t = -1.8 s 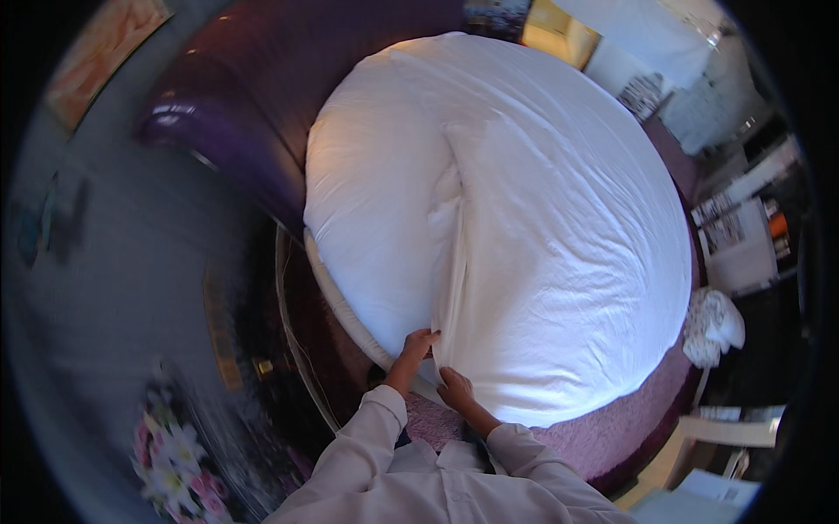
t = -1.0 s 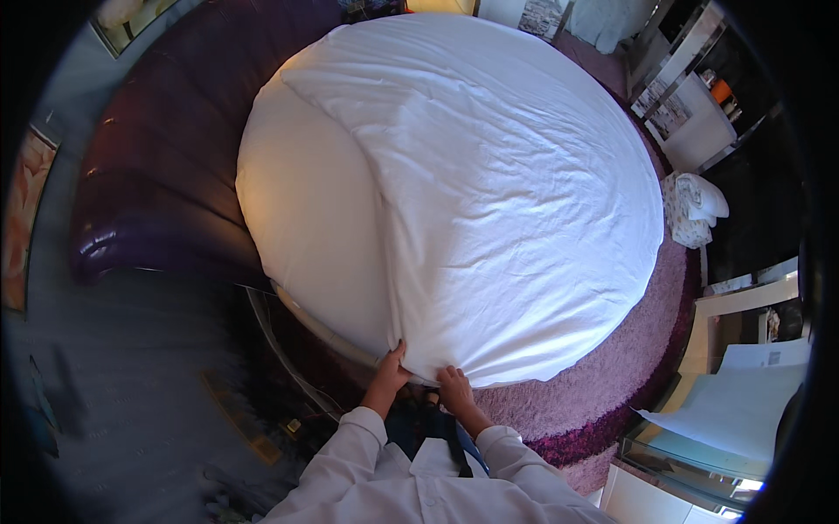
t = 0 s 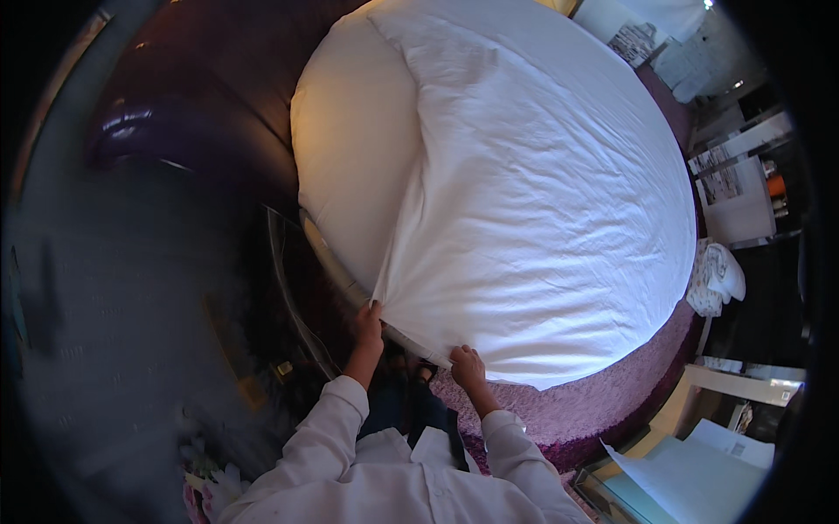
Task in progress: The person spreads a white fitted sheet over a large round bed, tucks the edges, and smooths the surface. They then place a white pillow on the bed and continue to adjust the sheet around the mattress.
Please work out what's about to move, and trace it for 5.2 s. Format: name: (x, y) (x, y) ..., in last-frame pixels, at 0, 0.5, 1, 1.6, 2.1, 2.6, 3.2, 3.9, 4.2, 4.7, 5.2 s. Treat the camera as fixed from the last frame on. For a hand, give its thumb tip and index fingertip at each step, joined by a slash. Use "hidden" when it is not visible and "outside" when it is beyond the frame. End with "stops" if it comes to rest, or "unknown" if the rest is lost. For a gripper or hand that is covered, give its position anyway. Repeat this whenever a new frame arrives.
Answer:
white fitted sheet: (537, 190) (535, 179) (531, 185) (514, 201) (511, 196) (520, 180) (501, 155) (480, 141) (472, 145) (440, 128) (445, 120)
left hand: (377, 302)/(380, 302) (398, 310)/(405, 311) (408, 246)/(414, 246) (356, 275)/(357, 275) (387, 270)/(388, 278) (377, 253)/(382, 250) (362, 253)/(370, 252) (351, 225)/(365, 225) (318, 210)/(328, 206) (304, 236)/(304, 232) (321, 202)/(342, 208)
right hand: (458, 362)/(454, 359) (421, 325)/(420, 316) (426, 346)/(427, 341) (425, 340)/(431, 337) (438, 338)/(444, 335) (428, 343)/(433, 341) (411, 345)/(414, 339) (358, 286)/(355, 280) (355, 287)/(355, 280) (318, 213)/(332, 196) (330, 207)/(331, 207)

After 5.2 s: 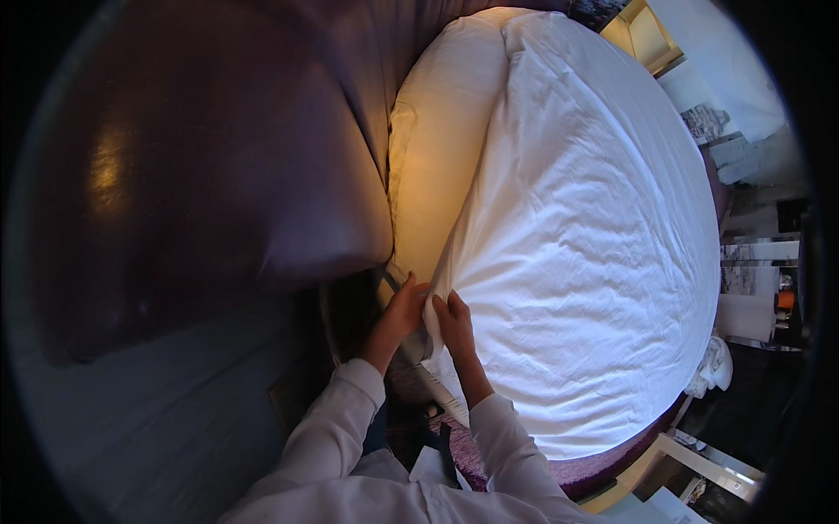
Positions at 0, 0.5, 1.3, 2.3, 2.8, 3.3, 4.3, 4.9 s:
white fitted sheet: (587, 236) (585, 228) (565, 220) (575, 207) (558, 194) (557, 197) (520, 175) (520, 209)
left hand: (412, 274)/(434, 284) (454, 254)/(466, 255) (423, 300)/(435, 292) (455, 336)/(473, 328) (437, 317)/(428, 296) (421, 262)/(414, 249) (418, 284)/(402, 266) (374, 288)/(365, 284)
right hand: (436, 300)/(433, 295) (441, 314)/(435, 307) (480, 254)/(484, 251) (449, 254)/(459, 220) (425, 185)/(424, 182) (433, 243)/(426, 242) (383, 119)/(392, 108) (392, 250)/(404, 227)

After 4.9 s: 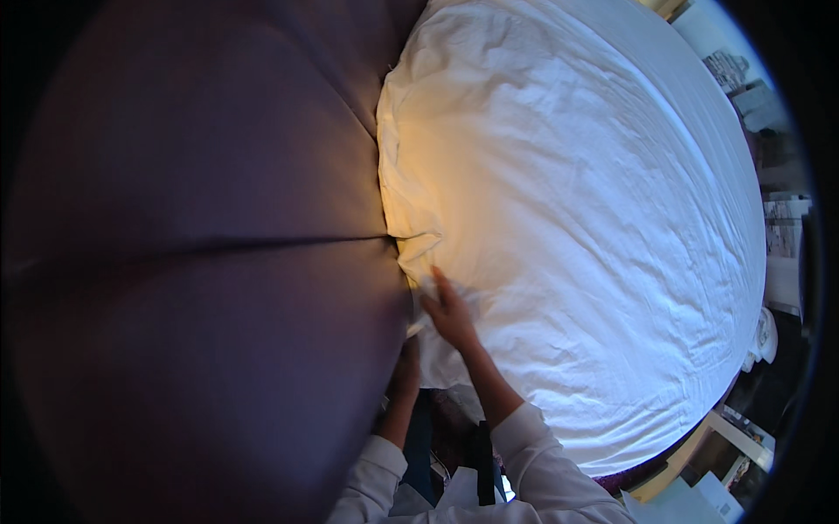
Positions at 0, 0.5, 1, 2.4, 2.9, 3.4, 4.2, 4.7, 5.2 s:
white fitted sheet: (570, 229) (597, 251) (611, 239) (578, 313) (593, 328) (603, 306) (633, 305) (662, 353) (669, 382)
left hand: (410, 337)/(400, 330) (411, 357)/(408, 348) (383, 340)/(384, 337) (442, 366)/(443, 361) (446, 385)/(449, 382) (440, 383)/(440, 383) (437, 374)/(433, 380) (528, 449)/(541, 432) (557, 458)/(586, 447)
right hand: (424, 301)/(435, 270) (431, 376)/(446, 342) (475, 415)/(487, 397) (540, 456)/(530, 444) (558, 453)/(554, 452) (550, 465)/(547, 461) (564, 466)/(556, 460) (572, 472)/(569, 464) (573, 455)/(570, 447)

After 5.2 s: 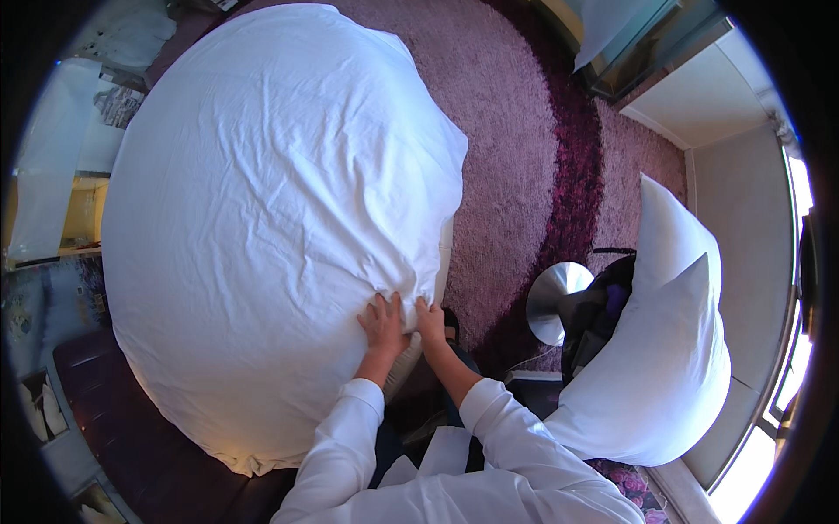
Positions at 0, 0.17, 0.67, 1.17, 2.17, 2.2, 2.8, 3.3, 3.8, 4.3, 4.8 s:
white fitted sheet: (282, 223) (283, 220) (286, 250) (288, 237) (274, 184) (274, 185) (247, 192) (231, 228) (245, 263) (265, 260) (269, 258)
left hand: (408, 335)/(394, 295) (396, 330)/(391, 295) (400, 327)/(392, 296) (404, 327)/(392, 296) (421, 325)/(389, 302) (422, 323)/(390, 302) (430, 308)/(403, 298) (439, 297)/(431, 293) (440, 307)/(436, 302) (459, 307)/(459, 307) (464, 313)/(462, 312)
right hand: (418, 298)/(415, 296) (407, 299)/(406, 293) (421, 290)/(419, 287) (415, 285)/(411, 279) (411, 296)/(394, 287) (411, 294)/(394, 286) (429, 280)/(424, 277) (452, 266)/(443, 269) (457, 267)/(449, 264) (479, 271)/(470, 272) (501, 230)/(497, 234)

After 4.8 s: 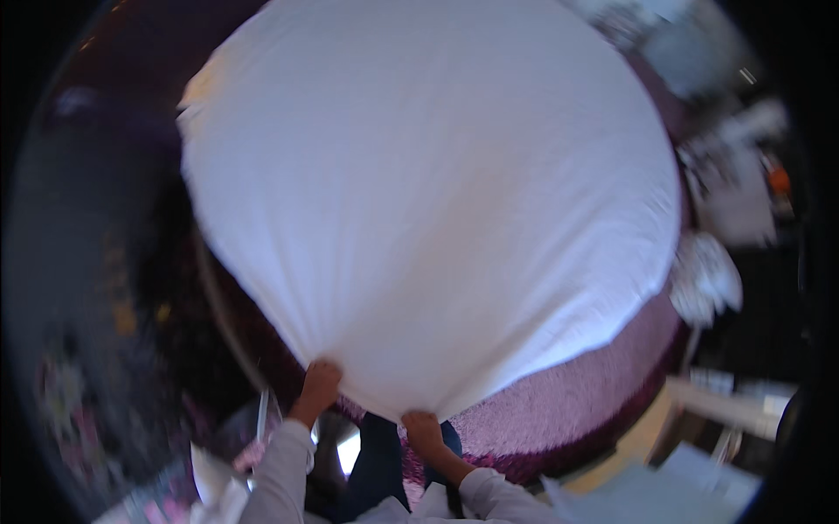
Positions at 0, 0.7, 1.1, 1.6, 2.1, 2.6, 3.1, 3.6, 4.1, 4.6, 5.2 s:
white fitted sheet: (430, 183) (400, 204) (393, 220) (441, 220) (482, 211) (525, 217) (540, 217) (525, 222) (528, 231) (532, 217) (600, 232)
left hand: (336, 382)/(337, 379) (279, 277)/(283, 276) (246, 289)/(242, 290) (360, 400)/(363, 396) (392, 425)/(393, 415) (406, 425)/(413, 417) (406, 429)/(414, 421) (440, 446)/(446, 437) (467, 452)/(471, 440) (435, 442)/(440, 442) (514, 429)/(509, 409)
right hand: (409, 427)/(406, 422) (413, 415)/(412, 409) (400, 412)/(398, 409) (386, 418)/(386, 412) (377, 413)/(381, 409) (429, 453)/(433, 436) (458, 439)/(465, 428) (467, 442)/(471, 435) (458, 441)/(458, 433) (523, 437)/(522, 425) (541, 394)/(540, 394)

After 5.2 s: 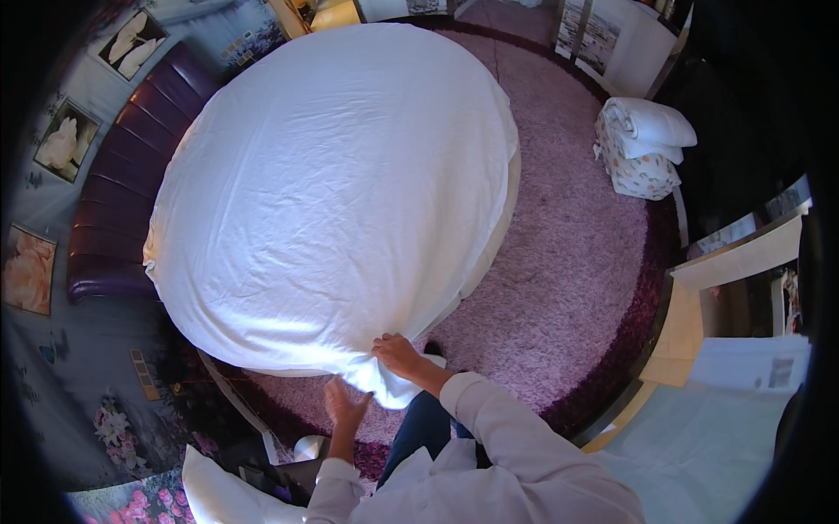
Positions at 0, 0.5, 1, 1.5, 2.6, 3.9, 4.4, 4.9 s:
white fitted sheet: (334, 203) (332, 191) (344, 177) (356, 193) (393, 160) (363, 145) (379, 126) (393, 111)
left hand: (371, 395)/(342, 375) (370, 364)/(369, 361) (375, 381)/(377, 379) (372, 392)/(373, 386) (444, 271)/(446, 267) (515, 227)/(498, 211) (513, 188)/(509, 180) (518, 187)/(517, 184)
right hand: (380, 356)/(379, 356) (399, 334)/(386, 324) (441, 263)/(436, 255) (446, 261)/(438, 259) (489, 188)/(510, 176) (519, 177)/(518, 180) (510, 180)/(508, 182) (516, 134)/(513, 141)

